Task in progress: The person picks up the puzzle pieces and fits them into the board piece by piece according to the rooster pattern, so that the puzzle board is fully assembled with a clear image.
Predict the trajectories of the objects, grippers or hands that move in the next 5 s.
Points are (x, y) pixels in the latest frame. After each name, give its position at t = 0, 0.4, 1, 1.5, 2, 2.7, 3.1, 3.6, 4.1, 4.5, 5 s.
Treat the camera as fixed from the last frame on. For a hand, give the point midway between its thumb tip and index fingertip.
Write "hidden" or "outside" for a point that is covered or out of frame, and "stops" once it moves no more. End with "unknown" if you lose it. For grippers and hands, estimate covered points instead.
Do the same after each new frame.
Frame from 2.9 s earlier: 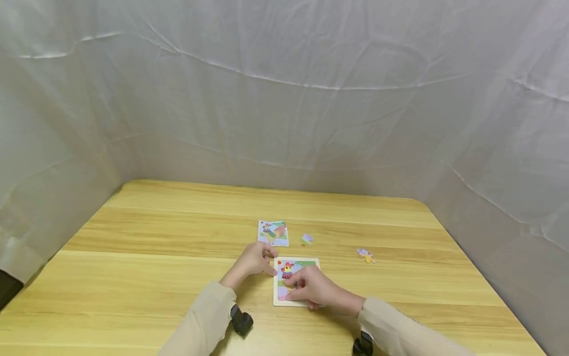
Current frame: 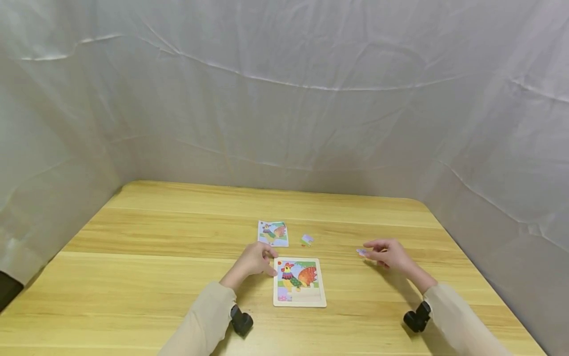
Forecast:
yellow and lavender puzzle piece: (364, 253) (365, 254) (365, 253) (366, 255) (359, 255) (346, 257) (336, 259) (319, 270) (305, 286) (300, 291) (298, 293)
right hand: (367, 250) (368, 251) (366, 254) (370, 253) (360, 249) (351, 253) (342, 258) (326, 269) (313, 285) (307, 290) (305, 292)

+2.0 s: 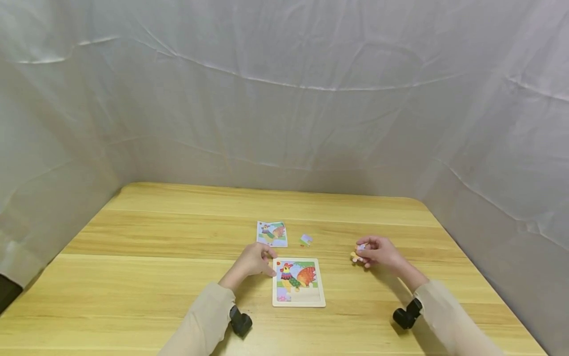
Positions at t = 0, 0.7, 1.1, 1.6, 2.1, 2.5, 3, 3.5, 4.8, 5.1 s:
yellow and lavender puzzle piece: (358, 254) (345, 257) (335, 259) (317, 270) (304, 286) (299, 291) (297, 293) stops
right hand: (359, 249) (350, 253) (341, 258) (325, 269) (312, 285) (306, 290) (304, 292) (304, 296) (295, 296) (296, 297)

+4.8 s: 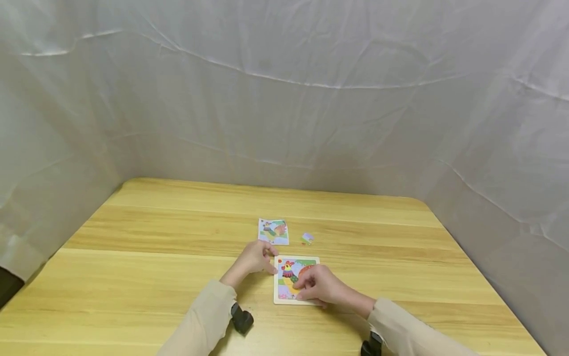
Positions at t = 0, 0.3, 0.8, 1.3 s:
right hand: (296, 294) (297, 295) (301, 271) (311, 246)

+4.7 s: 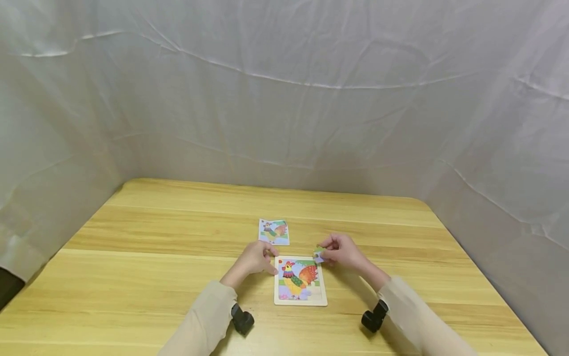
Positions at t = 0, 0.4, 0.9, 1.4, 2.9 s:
green and lavender puzzle piece: (319, 256) (320, 270) (317, 290) (314, 293) (313, 294)
right hand: (323, 252) (326, 266) (323, 284) (319, 288) (311, 295)

